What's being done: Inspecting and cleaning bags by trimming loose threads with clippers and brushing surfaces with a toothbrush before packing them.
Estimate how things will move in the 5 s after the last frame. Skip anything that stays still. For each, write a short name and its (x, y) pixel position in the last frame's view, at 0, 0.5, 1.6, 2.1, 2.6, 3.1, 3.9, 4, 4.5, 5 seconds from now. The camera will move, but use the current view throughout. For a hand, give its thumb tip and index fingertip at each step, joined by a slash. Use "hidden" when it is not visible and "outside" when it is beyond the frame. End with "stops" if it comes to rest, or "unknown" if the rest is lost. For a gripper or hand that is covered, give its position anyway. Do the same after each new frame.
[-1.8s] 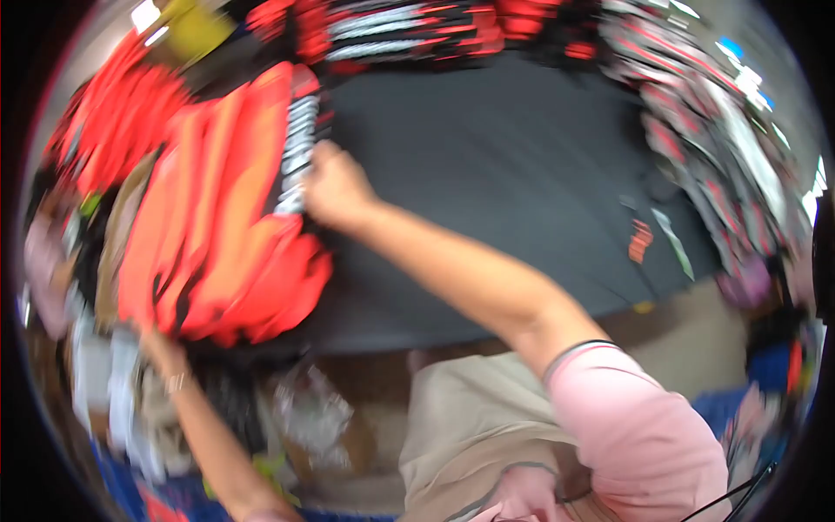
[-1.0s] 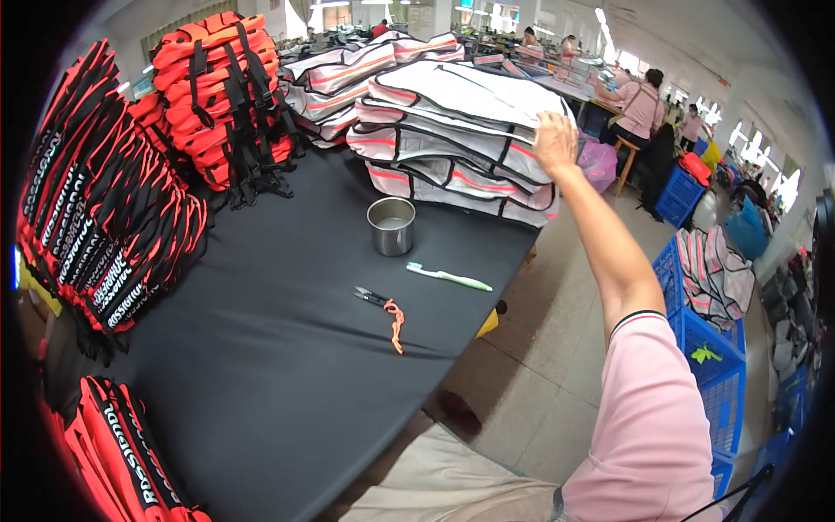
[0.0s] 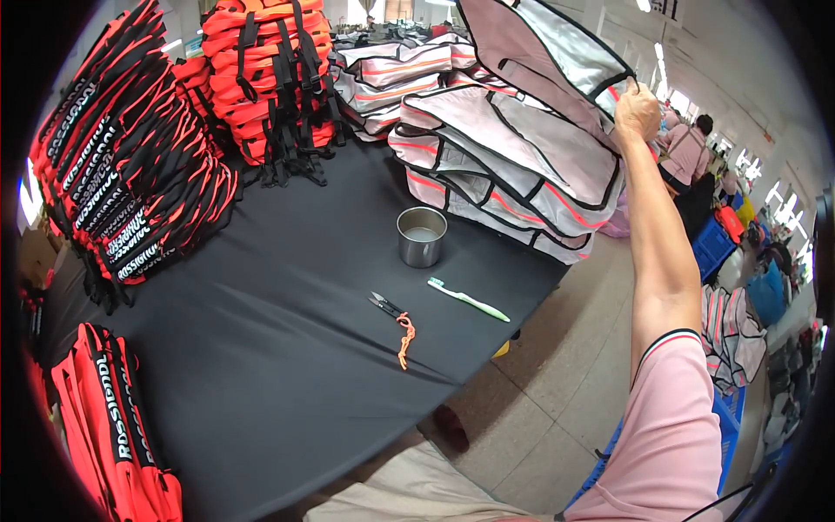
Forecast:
pink inside-out bag with black trim: (548, 59) (337, 21) (243, 521) (245, 509) (140, 349) (173, 388) (212, 392) (237, 402) (256, 417) (251, 461)
thread clippers with orange cord: (393, 311) (393, 311) (393, 311) (393, 311) (393, 311) (393, 311) (393, 311) (393, 311) (381, 313) (308, 478)
left hand: outside (234, 482)/(248, 471) outside/(195, 508) outside (73, 394)/(88, 415) (92, 416)/(112, 430) unknown
right hand: (627, 75)/(630, 86) outside (407, 398)/(392, 396) (379, 334)/(374, 325) (337, 218)/(343, 177) (402, 292)/(395, 279) (354, 400)/(368, 416) (355, 407)/(367, 423) (388, 309)/(390, 293) (328, 449)/(324, 434)

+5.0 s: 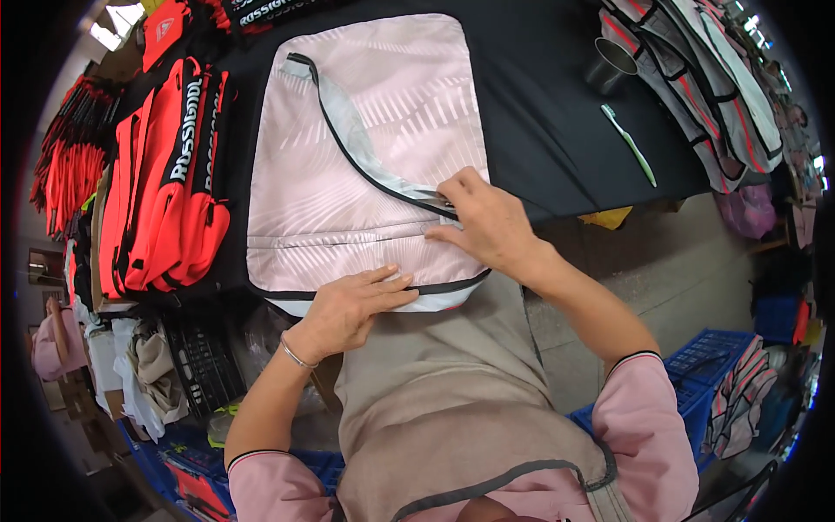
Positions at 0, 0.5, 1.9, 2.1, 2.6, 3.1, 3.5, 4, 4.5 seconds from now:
pink inside-out bag with black trim: (369, 163) (355, 183) (352, 191) (344, 186) (349, 155) (316, 161) (182, 186) (248, 171) (253, 164)
thread clippers with orange cord: (444, 202) (483, 191) (380, 319) (387, 312) (457, 268) (416, 256) (207, 205) (236, 199) (256, 217)
left hand: (368, 310)/(413, 292) (372, 321)/(388, 295) (356, 319)/(352, 295) (351, 308)/(348, 284) (360, 269)/(356, 250) (350, 256)/(350, 224) (260, 279)/(254, 199) (288, 268)/(272, 227) (269, 226)/(290, 211)
right hand: (442, 209)/(447, 189) (464, 197)/(466, 205) (396, 319)/(380, 295) (399, 301)/(383, 283) (461, 268)/(426, 254) (398, 262)/(404, 247) (214, 264)/(232, 252) (236, 235)/(245, 202) (266, 222)/(263, 205)

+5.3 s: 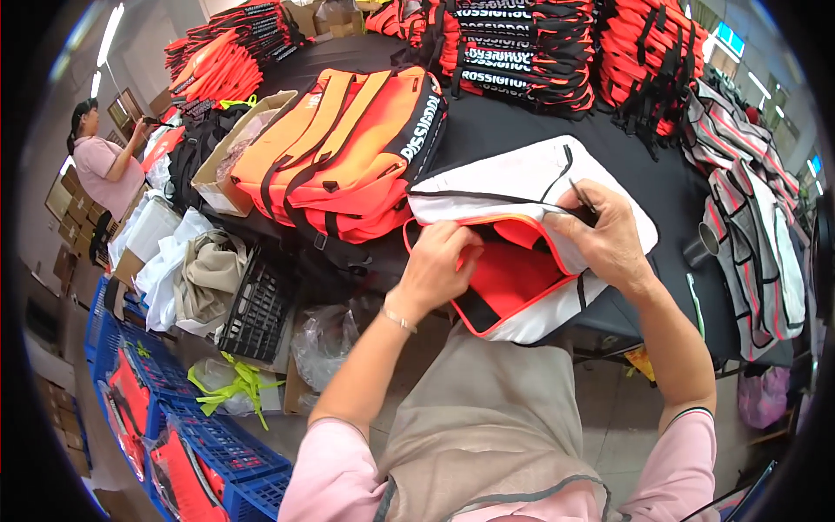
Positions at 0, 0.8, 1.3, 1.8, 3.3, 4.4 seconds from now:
pink inside-out bag with black trim: (532, 232) (570, 218) (557, 252) (562, 275) (547, 279) (546, 283)
thread clippers with orange cord: (584, 207) (609, 300) (615, 342) (544, 288) (467, 283) (498, 261)
left hand: (472, 252)/(471, 246) (459, 238)/(462, 198) (427, 196)/(459, 217) (472, 280)/(471, 275) (441, 278)/(451, 283) (465, 324)/(463, 315)
right hand: (556, 216)/(566, 213) (694, 187)/(692, 193) (595, 363)/(597, 348) (525, 289)/(526, 295) (472, 294)/(480, 283) (498, 267)/(498, 271)

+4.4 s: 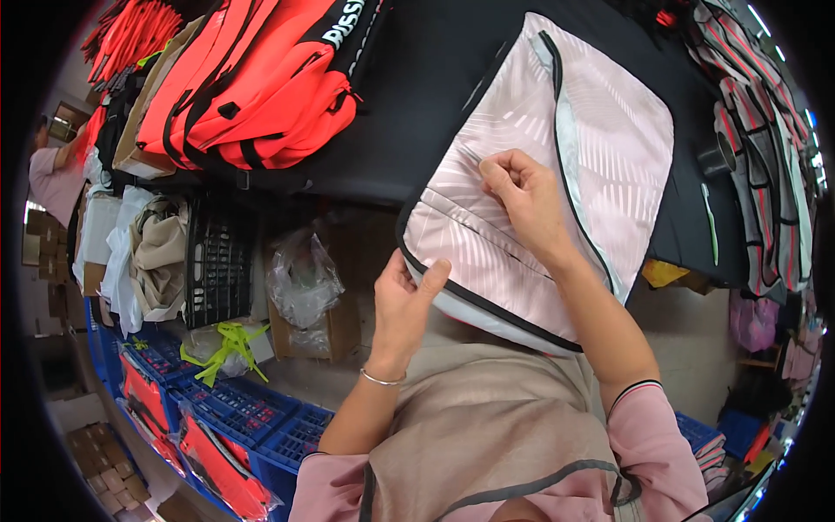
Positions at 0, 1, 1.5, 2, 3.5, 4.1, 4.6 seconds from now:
thread clippers with orange cord: (478, 162) (527, 248) (503, 222) (496, 220) (511, 269) (574, 241) (516, 230)
left hand: (442, 254)/(438, 236) (457, 236)/(452, 211) (454, 231)/(455, 207) (451, 230)/(456, 208) (485, 262)/(493, 248) (480, 236)/(494, 221) (472, 237)/(491, 224)
right hand: (478, 171)/(478, 175) (507, 256)/(507, 250) (509, 236)/(521, 216) (504, 230)/(509, 210) (514, 250)/(517, 236) (547, 251)/(564, 228) (526, 240)/(535, 217)

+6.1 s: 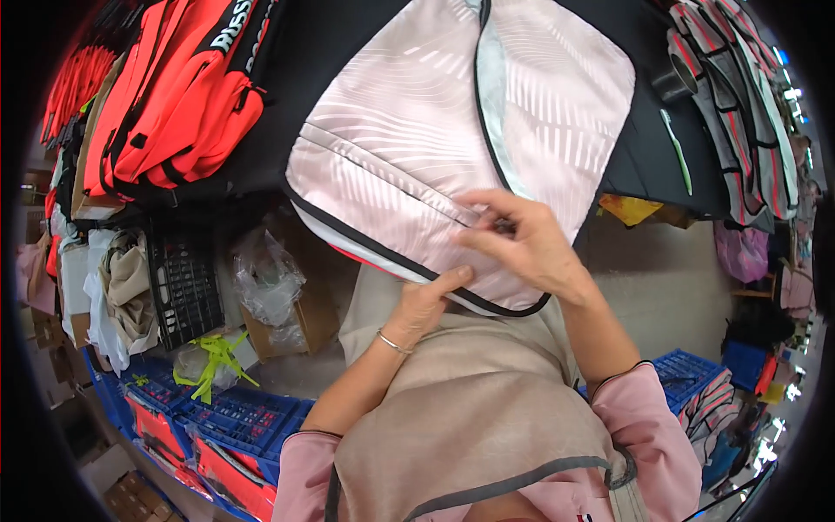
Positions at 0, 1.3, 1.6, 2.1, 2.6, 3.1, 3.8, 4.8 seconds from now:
pink inside-out bag with black trim: (459, 150) (436, 127) (438, 129) (439, 136) (435, 139) (433, 136) (414, 138) (459, 125)
thread clippers with orange cord: (498, 224) (548, 217) (505, 213) (486, 203) (525, 190) (576, 206) (514, 138) (641, 106)
left hand: (464, 273)/(460, 244) (460, 245)/(453, 215) (466, 247)/(466, 217) (462, 248)/(461, 215) (458, 247)/(458, 216) (393, 240)/(411, 226) (499, 364)/(507, 354) (279, 198)/(267, 192)
right hand: (467, 247)/(460, 216) (515, 228)/(533, 196) (502, 225)/(518, 205) (502, 214)/(503, 190) (509, 216)/(507, 177) (536, 212)/(542, 197) (491, 148)/(495, 156) (630, 110)/(643, 102)

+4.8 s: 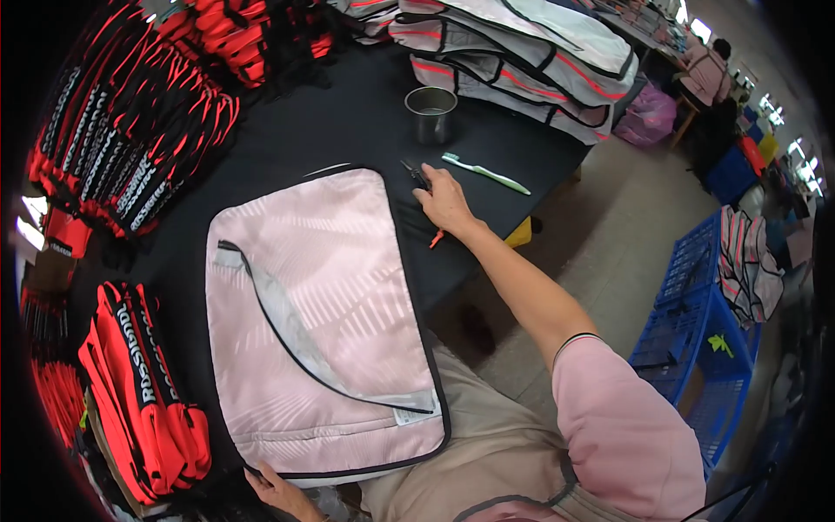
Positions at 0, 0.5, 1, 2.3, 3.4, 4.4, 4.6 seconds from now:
pink inside-out bag with black trim: (324, 326) (322, 326) (322, 326) (329, 326) (342, 328) (356, 331) (359, 331)
green and white toothbrush: (485, 172) (493, 155) (438, 105) (416, 129) (246, 277) (302, 307) (270, 301)
left hand: (257, 464)/(250, 461) (260, 460)/(259, 459) (262, 463)/(260, 460) (230, 274)/(239, 242) (231, 299)/(232, 295) (248, 332)/(253, 311) (254, 332)/(265, 317)
right hand: (418, 188)/(424, 166) (510, 168)/(509, 164) (454, 95)/(455, 92) (450, 142)/(448, 135) (277, 270)/(279, 265) (334, 311)/(336, 308) (309, 303)/(307, 300)

